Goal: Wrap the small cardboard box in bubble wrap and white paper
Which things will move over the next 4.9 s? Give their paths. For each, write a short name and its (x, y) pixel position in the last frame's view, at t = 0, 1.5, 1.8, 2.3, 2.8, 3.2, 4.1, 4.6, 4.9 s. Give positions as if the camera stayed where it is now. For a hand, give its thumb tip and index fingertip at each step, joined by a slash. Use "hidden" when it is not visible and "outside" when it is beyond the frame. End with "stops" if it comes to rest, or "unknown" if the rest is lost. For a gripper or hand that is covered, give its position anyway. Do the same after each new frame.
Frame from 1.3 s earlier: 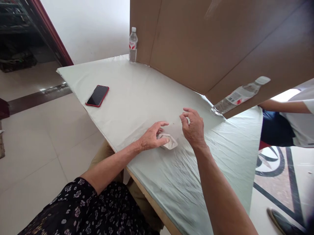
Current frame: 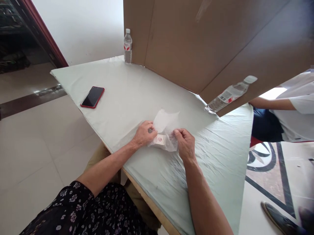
small cardboard box with red logo: (159, 141) (164, 138) (201, 139) (200, 142) (200, 142) (200, 142) (184, 136) (163, 137) (163, 136)
whitish bubble wrap sheet: (165, 131) (163, 137) stops
left hand: (154, 131)/(154, 132) (154, 142)/(160, 132) (153, 142)/(158, 129) (152, 143)/(159, 129) (144, 141)/(146, 126) (151, 149)/(154, 135) (148, 147)/(155, 131) stops
right hand: (176, 130)/(174, 133) (165, 142)/(168, 131) (194, 141)/(202, 135) (166, 145)/(171, 132) (159, 147)/(165, 134) (160, 149)/(166, 134) (182, 140)/(189, 131) (163, 141)/(167, 131) (162, 141)/(166, 131)

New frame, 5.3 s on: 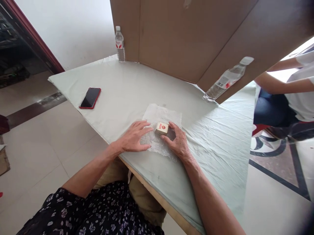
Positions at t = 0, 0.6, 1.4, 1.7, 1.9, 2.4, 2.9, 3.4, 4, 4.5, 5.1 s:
small cardboard box with red logo: (162, 129) (162, 128) (162, 130) (161, 132) (163, 132) (162, 133) (159, 131) (151, 130) (154, 131) (158, 131) (161, 133)
whitish bubble wrap sheet: (161, 129) (166, 123) (164, 122) (165, 124) (165, 125) (164, 125) (163, 123) (159, 123) (162, 122) (166, 124) (169, 129)
left hand: (148, 145)/(154, 130) (156, 126)/(158, 128) (162, 126)/(160, 128) (161, 127)/(158, 129) (162, 127)/(159, 130) (161, 127)/(158, 129) (157, 127)/(157, 125) (145, 125)/(141, 121) (152, 128)/(149, 126) (157, 126)/(155, 125) (161, 132)/(162, 132)
right hand: (163, 134)/(168, 122) (183, 129)/(172, 125) (171, 132)/(171, 134) (170, 133)/(170, 135) (170, 133)/(170, 134) (172, 132)/(174, 133) (160, 136)/(158, 131) (156, 134)/(155, 130) (155, 132)/(156, 131) (157, 132)/(157, 130) (183, 135)/(186, 132)

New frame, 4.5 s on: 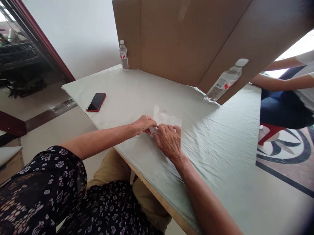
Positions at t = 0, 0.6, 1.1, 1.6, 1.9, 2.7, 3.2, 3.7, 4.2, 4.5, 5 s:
whitish bubble wrap sheet: (165, 123) (168, 129) (170, 129) (169, 128) (169, 129) (164, 123) (163, 122) (165, 125) (167, 126) (166, 125) (166, 123)
left hand: (156, 126)/(154, 124) (160, 131)/(161, 132) (160, 133)/(160, 133) (161, 133)/(163, 132) (162, 134)/(164, 133) (162, 134)/(166, 130) (162, 132)/(160, 129) (161, 133)/(165, 127) (162, 133)/(166, 132) (161, 133)/(167, 130) (161, 133)/(164, 129)
right hand: (156, 132)/(157, 129) (182, 134)/(186, 132) (179, 135)/(186, 134) (174, 135)/(180, 141) (171, 132)/(182, 131) (165, 127)/(175, 119) (162, 137)/(162, 120) (169, 124)/(170, 116) (172, 122)/(178, 120) (166, 119)/(169, 120) (164, 116)/(167, 117)

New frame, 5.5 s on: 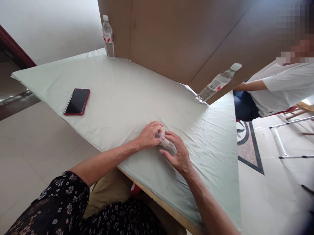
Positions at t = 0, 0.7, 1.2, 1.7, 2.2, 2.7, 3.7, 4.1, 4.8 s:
small cardboard box with red logo: (165, 141) (163, 134) (161, 135) (162, 136) (163, 139) (162, 139) (161, 137) (162, 136) (161, 131)
whitish bubble wrap sheet: (166, 141) (164, 132) (161, 133) (162, 134) (162, 136) (161, 136) (161, 135) (162, 135) (161, 131)
left hand: (160, 139)/(161, 135) (165, 136)/(165, 124) (165, 134)/(159, 119) (166, 136)/(162, 118) (166, 134)/(162, 119) (162, 136)/(161, 119) (162, 132)/(162, 119) (160, 132)/(164, 120) (160, 135)/(160, 117)
right hand: (161, 148)/(163, 136) (167, 131)/(163, 128) (166, 135)/(170, 124) (163, 139)/(162, 132) (170, 130)/(168, 124) (165, 134)/(166, 124) (165, 142)/(163, 135) (162, 142)/(168, 124) (163, 138)/(171, 122)

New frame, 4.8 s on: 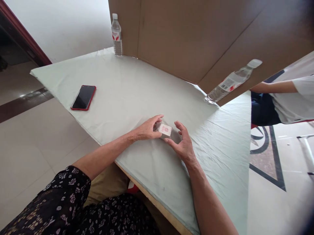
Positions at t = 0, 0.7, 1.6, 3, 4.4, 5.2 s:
small cardboard box with red logo: (164, 131) (164, 130) (163, 131) (162, 138) (162, 128) (162, 128)
whitish bubble wrap sheet: (164, 131) (164, 129) (163, 131) (170, 132) (168, 124) (171, 120)
left hand: (162, 135)/(163, 116) (159, 128)/(161, 113) (129, 135)/(126, 123) (167, 138)/(171, 119) (157, 117)/(157, 111) (153, 118)/(150, 120)
right hand: (165, 138)/(175, 122) (175, 132)/(178, 123) (196, 136)/(198, 131) (189, 114)/(185, 115) (178, 123)/(177, 127) (185, 122)/(186, 123)

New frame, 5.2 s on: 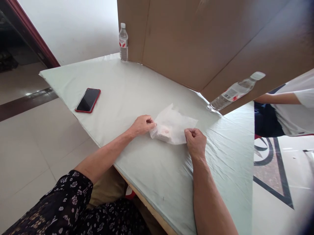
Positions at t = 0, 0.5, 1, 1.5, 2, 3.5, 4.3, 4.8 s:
small cardboard box with red logo: (164, 134) (164, 134) (166, 135) (204, 136) (206, 140) (163, 133) stops
whitish bubble wrap sheet: (173, 127) (169, 129) (162, 136) stops
left hand: (155, 124)/(151, 126) (150, 123)/(147, 125) (154, 126)/(156, 122) (156, 142)/(160, 123) (155, 145)/(158, 122) (151, 140)/(157, 122) (151, 140)/(157, 122) (157, 137)/(167, 126)
right hand: (186, 130)/(187, 130) (182, 127)/(177, 130) (169, 137)/(168, 135) (197, 137)/(202, 132) (166, 150)/(168, 131) (166, 136)/(165, 128) (165, 137)/(165, 128) (161, 157)/(160, 149)

